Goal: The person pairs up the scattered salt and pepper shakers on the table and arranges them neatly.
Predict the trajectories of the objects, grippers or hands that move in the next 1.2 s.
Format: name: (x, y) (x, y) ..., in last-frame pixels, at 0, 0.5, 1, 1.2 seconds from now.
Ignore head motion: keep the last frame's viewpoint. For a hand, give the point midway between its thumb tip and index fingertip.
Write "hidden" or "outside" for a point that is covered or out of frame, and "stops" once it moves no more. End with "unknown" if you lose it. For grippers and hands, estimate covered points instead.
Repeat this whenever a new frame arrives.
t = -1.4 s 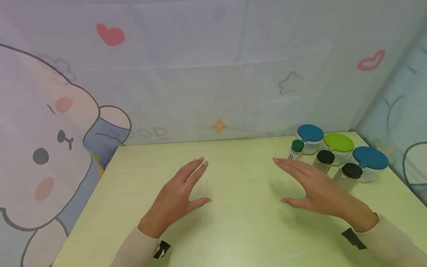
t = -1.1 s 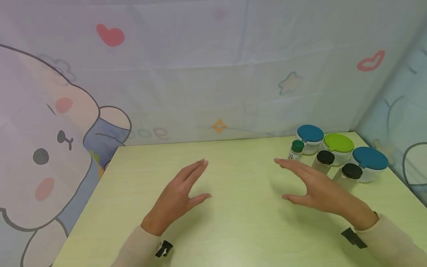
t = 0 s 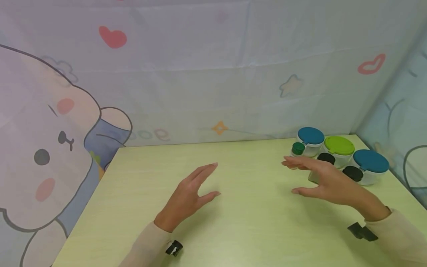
left hand: (216, 176) (221, 175) (227, 176) (230, 176)
right hand: (282, 173) (289, 170) (293, 165) (294, 165)

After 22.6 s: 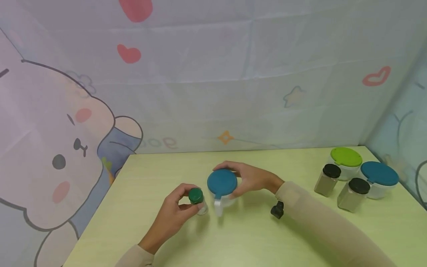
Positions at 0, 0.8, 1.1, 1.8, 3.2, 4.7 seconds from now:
small shaker with green cap: (198, 202) (188, 205) (185, 206) (176, 210) (169, 215) (168, 218)
white seasoning pot with blue lid: (223, 189) (214, 192) (211, 194) (205, 196) (195, 199) (191, 197)
left hand: (202, 194) (191, 197) (188, 198) (179, 201) (172, 205) (172, 208)
right hand: (219, 180) (210, 184) (207, 185) (202, 187) (191, 190) (189, 189)

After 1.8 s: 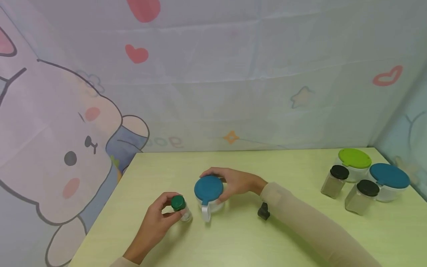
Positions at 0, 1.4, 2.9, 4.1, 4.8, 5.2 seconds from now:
small shaker with green cap: (181, 208) (174, 213) stops
white seasoning pot with blue lid: (210, 195) (200, 197) (196, 196) stops
left hand: (184, 199) (177, 203) stops
right hand: (207, 186) (196, 189) stops

